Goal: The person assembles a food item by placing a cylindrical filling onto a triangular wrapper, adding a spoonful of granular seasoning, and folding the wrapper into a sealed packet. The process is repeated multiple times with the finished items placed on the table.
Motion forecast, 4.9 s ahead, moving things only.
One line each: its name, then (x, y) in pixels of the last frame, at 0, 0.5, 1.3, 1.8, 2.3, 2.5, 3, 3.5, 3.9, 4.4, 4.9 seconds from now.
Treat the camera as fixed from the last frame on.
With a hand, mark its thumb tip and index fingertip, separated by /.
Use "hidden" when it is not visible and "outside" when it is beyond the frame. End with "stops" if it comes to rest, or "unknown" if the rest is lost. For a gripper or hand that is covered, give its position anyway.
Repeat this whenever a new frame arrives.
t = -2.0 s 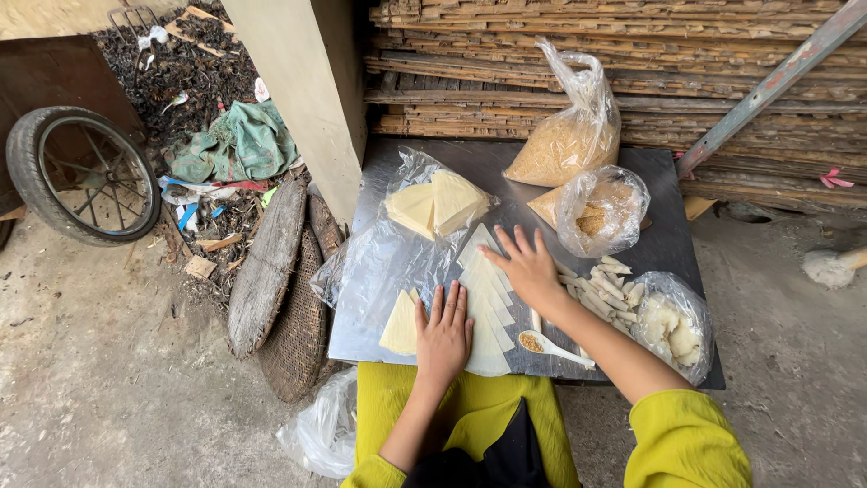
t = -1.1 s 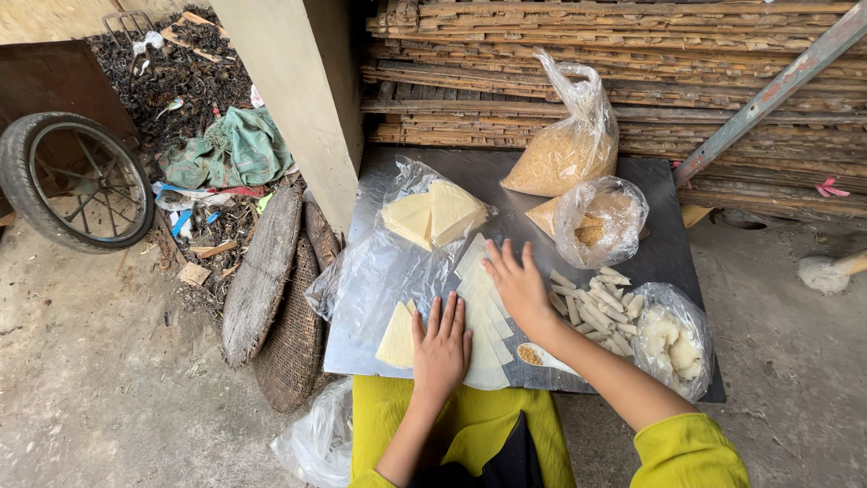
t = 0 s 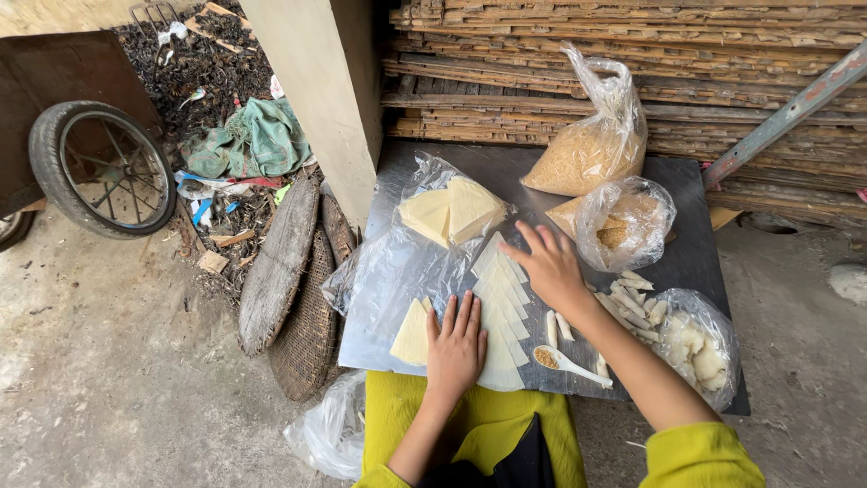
white plastic soup spoon: (564, 362) (564, 362) (564, 362) (560, 358) (551, 361) (528, 358) (504, 370) (504, 367) (507, 366) (533, 355) (622, 238)
left hand: (484, 330)/(474, 298) (481, 330)/(473, 299) (478, 334)/(477, 318) (480, 389)/(481, 367) (485, 384)/(484, 377) (484, 381)/(486, 374) (481, 383)/(483, 374) (479, 384)/(487, 372) (476, 385)/(486, 373) (480, 385)/(487, 376) (483, 387)/(487, 378)
right hand: (537, 261)/(500, 245) (530, 251)/(490, 232) (549, 252)/(526, 223) (571, 375)/(581, 356) (564, 361)/(567, 356) (545, 360)/(544, 354) (528, 382)/(518, 368) (525, 382)/(517, 369) (528, 381)/(521, 371) (555, 372)/(554, 365) (624, 254)/(631, 238)

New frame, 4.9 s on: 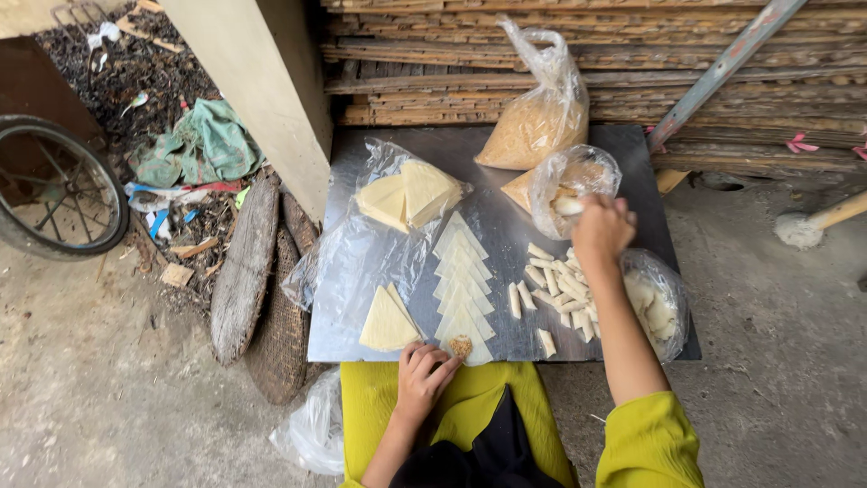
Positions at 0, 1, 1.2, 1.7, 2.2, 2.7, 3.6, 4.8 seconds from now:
white plastic soup spoon: (574, 205) (477, 343) (477, 344) (480, 343) (532, 320) (525, 327) (533, 326) (533, 326)
left hand: (456, 365)/(458, 356) (454, 362)/(457, 354) (454, 363)/(457, 354) (455, 363)/(458, 355) (456, 365)/(460, 356) (459, 361)/(458, 354) (457, 362)/(457, 351) (458, 334)/(459, 330)
right hand: (580, 221)/(585, 204) (506, 346)/(502, 340) (503, 350)/(498, 343) (505, 351)/(501, 342) (552, 335)/(549, 329) (546, 331)/(545, 326) (488, 363)/(493, 352) (467, 336)/(471, 331)

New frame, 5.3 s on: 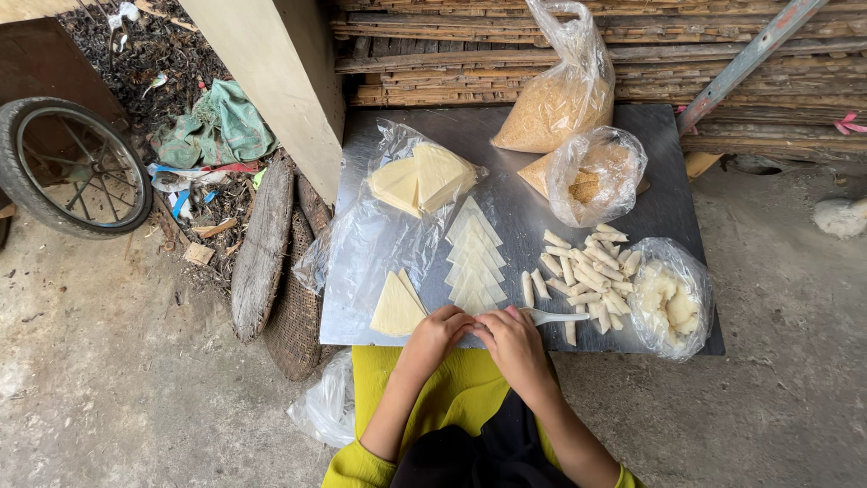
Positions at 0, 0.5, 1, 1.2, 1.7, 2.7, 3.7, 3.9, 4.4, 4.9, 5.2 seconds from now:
white plastic soup spoon: (546, 317) (546, 317) (546, 317) (546, 317) (546, 317) (546, 317) (546, 317) (546, 317) (541, 319) (492, 322) (481, 318)
thin triangular pastry wrapper: (473, 319) (474, 314) (473, 308) (472, 309) (470, 303) (466, 299) (496, 267) (530, 256) (557, 252) stops
left hand: (470, 328)/(471, 321) (469, 321)/(471, 308) (469, 317)/(470, 306) (467, 317)/(467, 309) (468, 309)/(466, 302) (463, 306)/(458, 290) (459, 333)/(457, 328) (462, 337)/(458, 331) (459, 346)/(450, 327) (453, 337)/(448, 327) (449, 343)/(450, 324)
right hand: (477, 330)/(481, 318) (476, 323)/(479, 316) (478, 317)/(476, 308) (475, 319)/(478, 304) (483, 315)/(476, 303) (471, 317)/(476, 291) (479, 280)/(486, 274) (531, 256)/(535, 252) (552, 317)/(560, 310) (508, 322)/(510, 318) (507, 326)/(500, 314)

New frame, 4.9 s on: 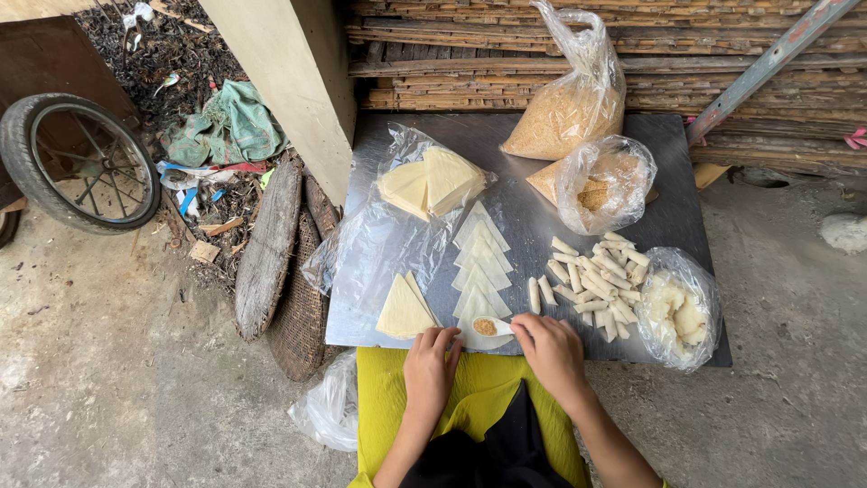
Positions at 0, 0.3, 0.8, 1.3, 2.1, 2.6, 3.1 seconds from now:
white plastic soup spoon: (499, 327) (488, 322) (490, 328) (491, 327) (536, 320) stops
left hand: (458, 341)/(454, 331) (455, 347)/(456, 327) (455, 341)/(456, 324) (463, 339)/(462, 322) (477, 342)/(482, 330) (473, 347)/(476, 337) (470, 351)/(475, 336)
right hand: (514, 328)/(516, 323) (513, 331)/(506, 319) (514, 340)/(507, 328) (512, 342)/(503, 331) (556, 328)/(563, 321) (529, 331)/(537, 324) (497, 344)/(500, 329)

